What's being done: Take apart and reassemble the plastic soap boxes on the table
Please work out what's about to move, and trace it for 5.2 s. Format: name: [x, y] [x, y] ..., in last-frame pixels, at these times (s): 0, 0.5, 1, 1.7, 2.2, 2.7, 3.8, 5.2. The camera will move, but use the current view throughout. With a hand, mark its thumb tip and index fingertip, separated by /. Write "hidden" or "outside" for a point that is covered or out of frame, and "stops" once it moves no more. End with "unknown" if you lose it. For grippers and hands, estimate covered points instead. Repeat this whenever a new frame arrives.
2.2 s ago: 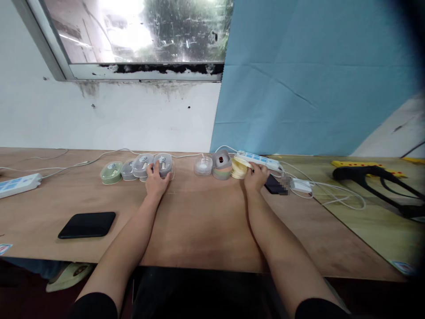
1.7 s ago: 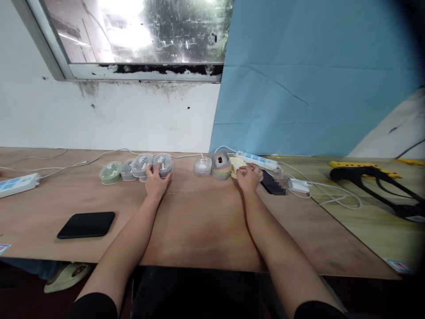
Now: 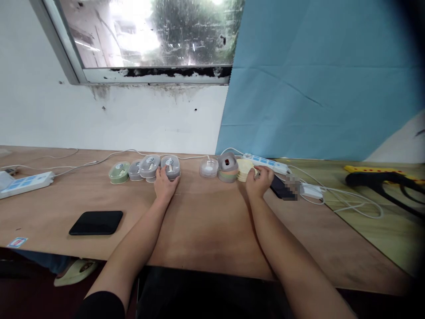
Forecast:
clear soap box lid: [171, 165] [186, 163] [200, 166] [203, 175] [210, 163] [209, 166] stops
gray soap box tray: [171, 168] [186, 168] [200, 174] [194, 175] [186, 170] [188, 172] [190, 180] [187, 175]
left hand: [177, 177]/[166, 166] [190, 182]/[180, 168] [197, 189]/[195, 171] [196, 188]/[190, 168] [194, 183]/[177, 164] [195, 184]/[180, 165] [184, 187]/[173, 166] [194, 187]/[172, 164]
right hand: [253, 170]/[253, 167] [197, 188]/[205, 170] unknown

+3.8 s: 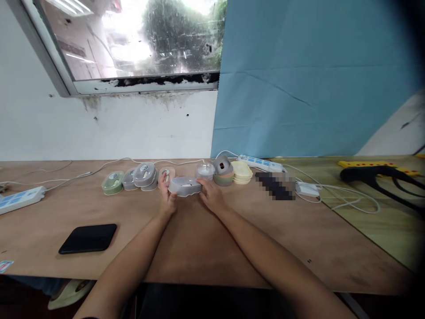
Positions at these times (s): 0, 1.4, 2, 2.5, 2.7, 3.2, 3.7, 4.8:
gray soap box tray: [185, 186] [181, 182] [183, 182] [183, 183] [183, 182] [186, 179] [191, 172] [197, 165]
pale yellow soap box base: hidden [180, 188] [181, 187] [181, 188] [181, 188] [184, 186] [190, 188] [198, 185]
left hand: [178, 195]/[167, 173] [190, 194]/[166, 172] [189, 192]/[171, 172] [189, 191]/[174, 174] [189, 190]/[176, 174] [193, 194]/[184, 180] [196, 204]/[189, 180] [199, 206]/[195, 183]

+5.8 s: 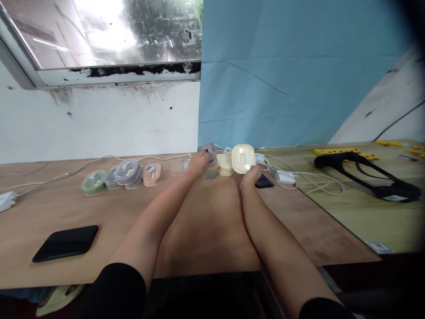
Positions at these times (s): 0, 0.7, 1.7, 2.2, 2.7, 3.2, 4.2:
gray soap box tray: [208, 152] [205, 152] [208, 152] [208, 151] [209, 155] [207, 149] [198, 142]
pale yellow soap box base: [243, 159] [231, 157] stops
gray soap box tray: [212, 161] [212, 161] [212, 161] [212, 161] [213, 159] [213, 154] [205, 147]
left hand: [210, 160]/[212, 158] [210, 166]/[211, 163] [210, 162]/[209, 162] [210, 164]/[209, 159] [209, 164]/[209, 160] [209, 159]/[210, 159] [202, 153]/[202, 152]
right hand: [253, 163]/[249, 162] [239, 158]/[237, 160] [234, 159]/[237, 157] [228, 161]/[242, 155] [230, 160]/[240, 155] [229, 160]/[240, 156] [210, 167]/[208, 167]

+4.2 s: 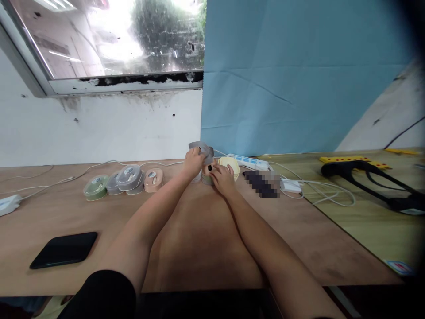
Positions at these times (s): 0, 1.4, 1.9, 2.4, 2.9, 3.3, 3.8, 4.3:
gray soap box tray: [199, 149] [215, 163] [211, 161] stops
gray soap box tray: [207, 154] [215, 167] [211, 167] [209, 168] stops
left hand: [203, 160]/[204, 159] [214, 176]/[214, 171] [178, 183]/[178, 176] [162, 187]/[159, 179] [164, 188]/[160, 179] [164, 188]/[160, 180] [164, 189]/[158, 178] [167, 191]/[166, 185]
right hand: [211, 174]/[209, 174] [217, 172]/[225, 163] [212, 172]/[218, 160] [214, 171]/[219, 158] [209, 170]/[221, 158] [208, 172]/[221, 159] [210, 173]/[221, 159] [188, 195]/[184, 183]

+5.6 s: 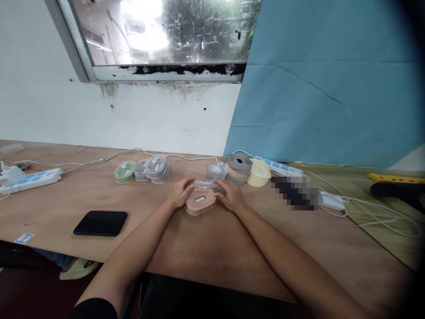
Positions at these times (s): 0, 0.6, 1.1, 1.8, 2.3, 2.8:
clear soap box lid: [203, 185] [198, 180] [217, 167] stops
pale yellow soap box base: [200, 212] [200, 212] [200, 212] [200, 212] [200, 212] [207, 207]
left hand: [194, 184]/[195, 181] [184, 175]/[186, 173] [195, 183]/[193, 174] [198, 187]/[198, 183] [198, 188]/[198, 184] [205, 217]/[207, 189]
right hand: [214, 193]/[214, 180] [213, 196]/[208, 186] [226, 180]/[223, 170] [223, 178]/[221, 167] [223, 179]/[220, 169] [216, 188]/[214, 177]

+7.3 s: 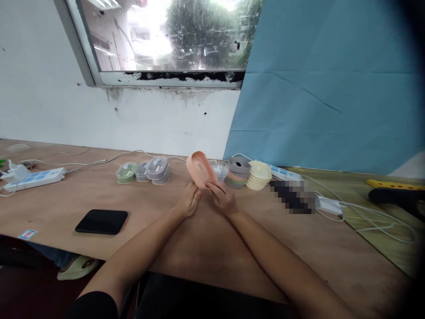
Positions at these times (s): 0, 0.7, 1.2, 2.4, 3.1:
pink soap box tray: [201, 170] [238, 160] stops
gray soap box with clear lid: [157, 167] [157, 167] [157, 167] [157, 167] [203, 190]
left hand: [201, 193]/[205, 180] [202, 192]/[201, 177] [202, 192]/[201, 177] [165, 173]/[150, 164] [196, 199]/[195, 179]
right hand: [214, 191]/[206, 185] [245, 163]/[240, 157] [244, 163]/[238, 159] [219, 197]/[214, 196] [218, 195]/[221, 179]

